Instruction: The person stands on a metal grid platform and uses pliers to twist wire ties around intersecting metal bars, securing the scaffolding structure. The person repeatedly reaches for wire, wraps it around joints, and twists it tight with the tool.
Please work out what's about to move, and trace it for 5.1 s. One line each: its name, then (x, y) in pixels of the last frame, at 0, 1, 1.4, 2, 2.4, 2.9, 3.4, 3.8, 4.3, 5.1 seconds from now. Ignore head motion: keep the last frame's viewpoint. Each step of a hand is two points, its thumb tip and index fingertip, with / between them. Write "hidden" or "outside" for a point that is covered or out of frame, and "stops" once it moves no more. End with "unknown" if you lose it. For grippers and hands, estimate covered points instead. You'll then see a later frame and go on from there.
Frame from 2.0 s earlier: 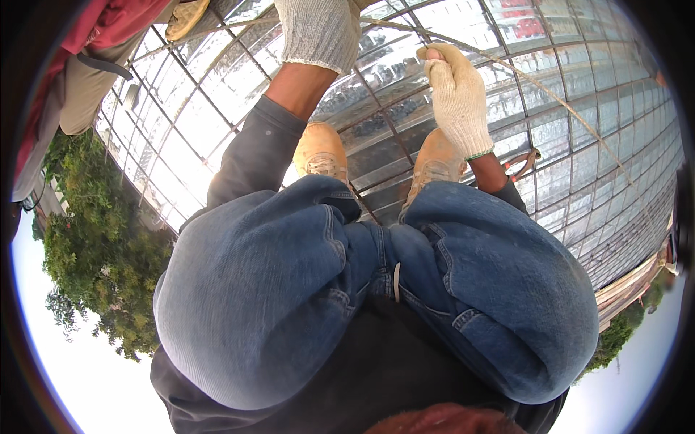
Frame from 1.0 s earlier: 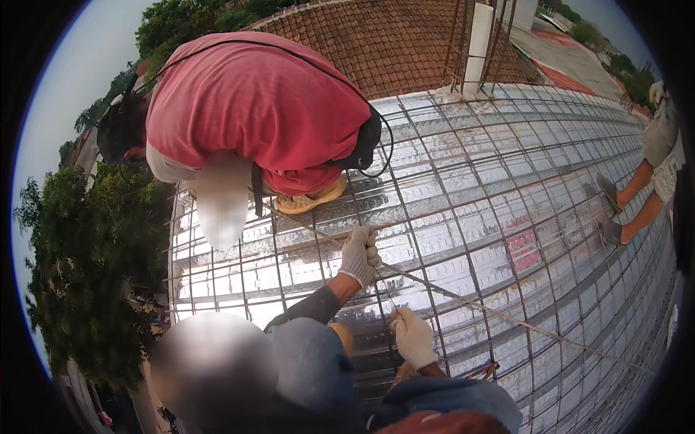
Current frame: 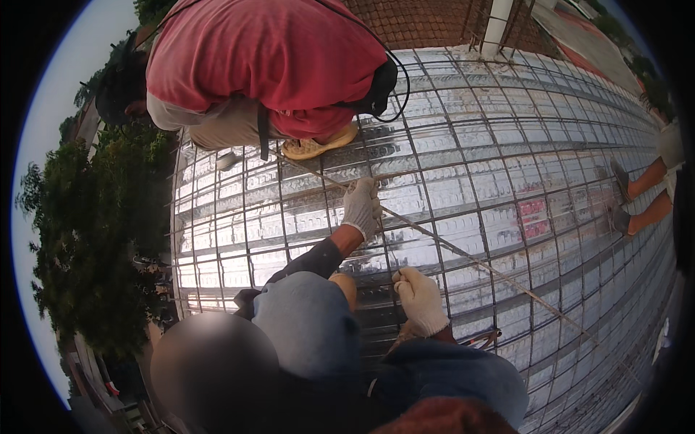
thin metal tie wire: (389, 247) (415, 255) (413, 238) (411, 232) (411, 233) (410, 229) (411, 232) (401, 217) (408, 215) (413, 203)
left hand: (370, 183)/(368, 191) (413, 242)/(414, 247) (400, 221)/(397, 214) (410, 217)/(404, 213) (419, 219)/(409, 214) (413, 218)/(412, 216) (409, 229)/(418, 218) (413, 230)/(421, 211) (410, 227)/(420, 205) (439, 201)/(444, 190)
right hand: (398, 284)/(396, 282) (420, 269)/(421, 252) (429, 259)/(431, 248) (417, 244)/(414, 240) (415, 244)/(414, 239) (410, 239)/(407, 236) (409, 244)/(404, 241) (413, 221)/(407, 219) (415, 233)/(418, 222) (414, 231)/(411, 230)

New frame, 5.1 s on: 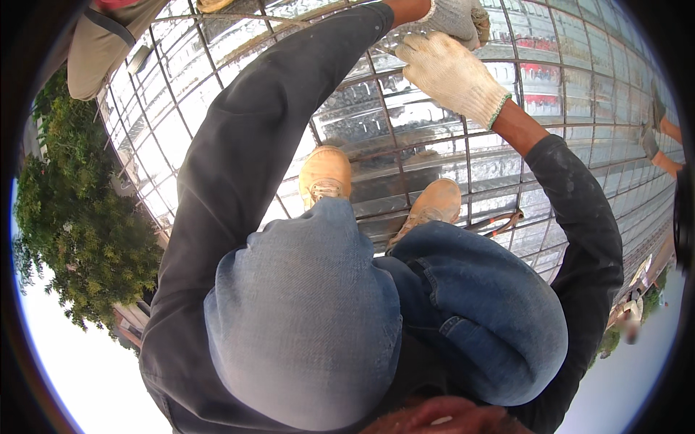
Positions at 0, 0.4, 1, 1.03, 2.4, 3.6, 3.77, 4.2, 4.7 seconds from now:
rusty pliers with orange and black handles: (500, 224) (500, 224) (500, 224) (500, 224) (540, 194) (461, 61) (449, 58) (444, 62) (452, 63)
thin metal tie wire: (418, 30) (446, 41) (450, 84) (444, 84) (467, 90) (450, 86) (449, 87) (441, 91) (445, 111)
left hand: (459, 33)/(465, 18) (473, 13)/outside (408, 73)/(413, 48) (406, 73)/(410, 49) (420, 68)/(411, 58) (420, 73)/(414, 66) stops
right hand: (422, 71)/(418, 69) (425, 72)/(428, 68) (472, 140)/(488, 115) (477, 156)/(493, 133) (517, 207)/(543, 192) (511, 71)/(486, 47) (491, 71)/(483, 52) (490, 67)/(493, 61) (497, 96)/(517, 93)

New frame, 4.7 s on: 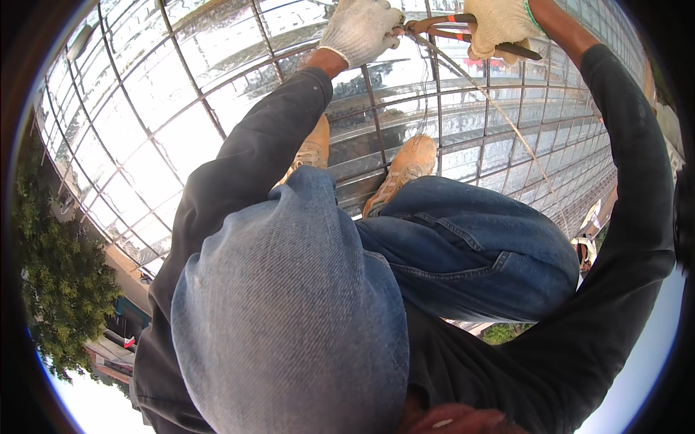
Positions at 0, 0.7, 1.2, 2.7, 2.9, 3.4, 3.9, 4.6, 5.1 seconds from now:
rusty pliers with orange and black handles: (456, 27) (447, 22) (448, 24) (454, 32) (453, 29) (459, 28) (465, 44) (539, 56) (490, 74)
thin metal tie wire: (422, 71) (403, 33) (405, 31) hidden hidden hidden hidden (441, 13) (441, 13)
left hand: (392, 37)/(388, 31) (393, 34)/(386, 26) (398, 37)/outside (458, 26)/(451, 27) (460, 24)/(452, 24) (460, 6)/(457, 8) outside outside (490, 138)/(471, 69)
right hand: (480, 58)/(496, 57) (474, 27)/(480, 27) (466, 18)/(469, 21) (459, 5)/outside (465, 5)/outside (473, 7)/outside (506, 24)/(509, 21) (522, 124)/(516, 119) (481, 132)/(469, 97)

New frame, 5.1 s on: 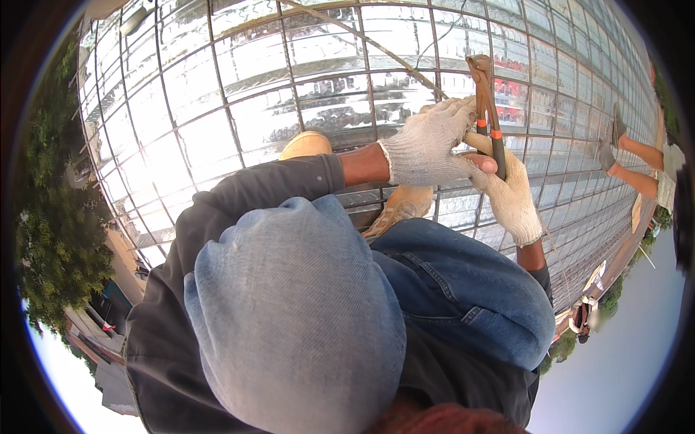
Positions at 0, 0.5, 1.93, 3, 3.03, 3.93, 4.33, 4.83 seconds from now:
rusty pliers with orange and black handles: (488, 114) (478, 81) (464, 56) (430, 69) (428, 70) (479, 65) stops
left hand: (484, 178)/(473, 111) (418, 58)/(418, 37) (466, 90)/(481, 63) (483, 70)/(486, 54) (485, 77)/(490, 58) (486, 93)/(479, 85) (496, 87)/(488, 57) (481, 98)/(481, 74)
right hand: (477, 173)/(470, 138) (515, 94)/(501, 73) (477, 68)/(473, 70) (484, 42)/(488, 40) (484, 45)/(488, 43) (483, 63)/(490, 62) (494, 69)/(498, 73) (501, 75)/(503, 68)

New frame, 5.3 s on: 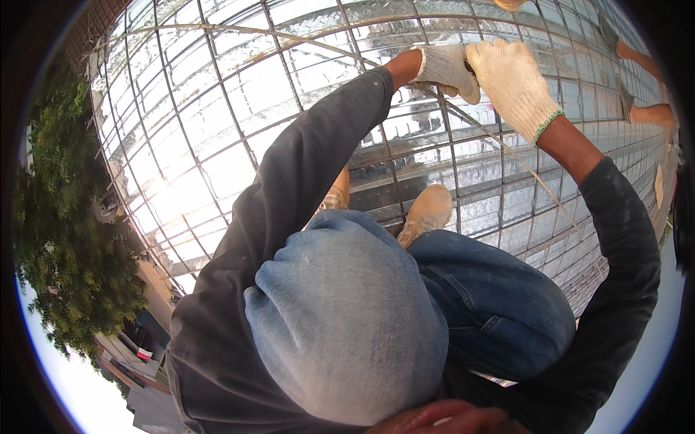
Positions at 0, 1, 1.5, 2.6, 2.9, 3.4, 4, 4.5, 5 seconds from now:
rusty pliers with orange and black handles: (465, 67) (453, 79) (458, 99) (457, 98) (454, 81) (457, 94) (440, 146) (421, 148) (406, 164)
left hand: (470, 104)/(468, 92) (398, 83)/(399, 71) (396, 83)/(396, 72) (396, 84)/(401, 72) (399, 86)/(402, 72) (400, 85)/(403, 71) (403, 70)/(401, 58) (407, 69)/(426, 92) (233, 63)/(234, 102)
right hand: (496, 82)/(485, 59) (472, 89)/(495, 95) (484, 117)/(484, 120) (480, 111)/(485, 109) (475, 95)/(485, 95) (464, 108)/(487, 124) (458, 165)/(461, 162) (441, 173)/(433, 165) (436, 188)/(421, 167)

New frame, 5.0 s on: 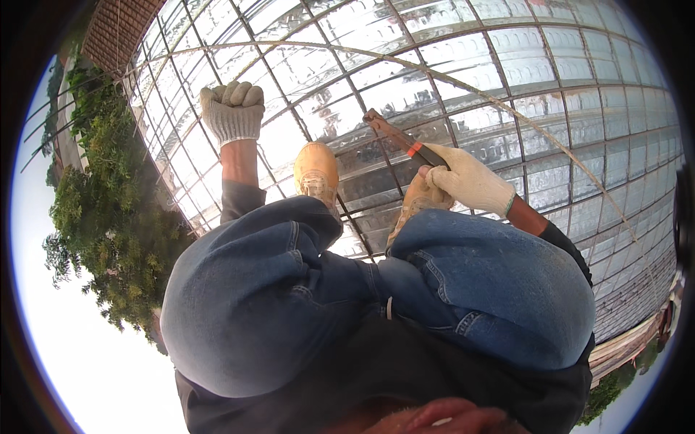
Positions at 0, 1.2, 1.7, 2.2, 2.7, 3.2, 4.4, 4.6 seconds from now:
rusty pliers with orange and black handles: (408, 144) (393, 116) (370, 139) stops
left hand: (215, 79)/(224, 108) (244, 86)/(259, 116) (284, 77)/(310, 77) (297, 62)/(317, 52) (305, 59)/(309, 56) (315, 55)/(315, 63) (301, 44)/(294, 41) (306, 39)/(300, 32)
right hand: (428, 168)/(420, 146) (403, 147)/(417, 124) (369, 131)/(366, 91) (297, 49)/(304, 46) (306, 18)/(306, 20) (304, 29)/(301, 30) (313, 60)/(309, 49) (313, 66)/(313, 54)

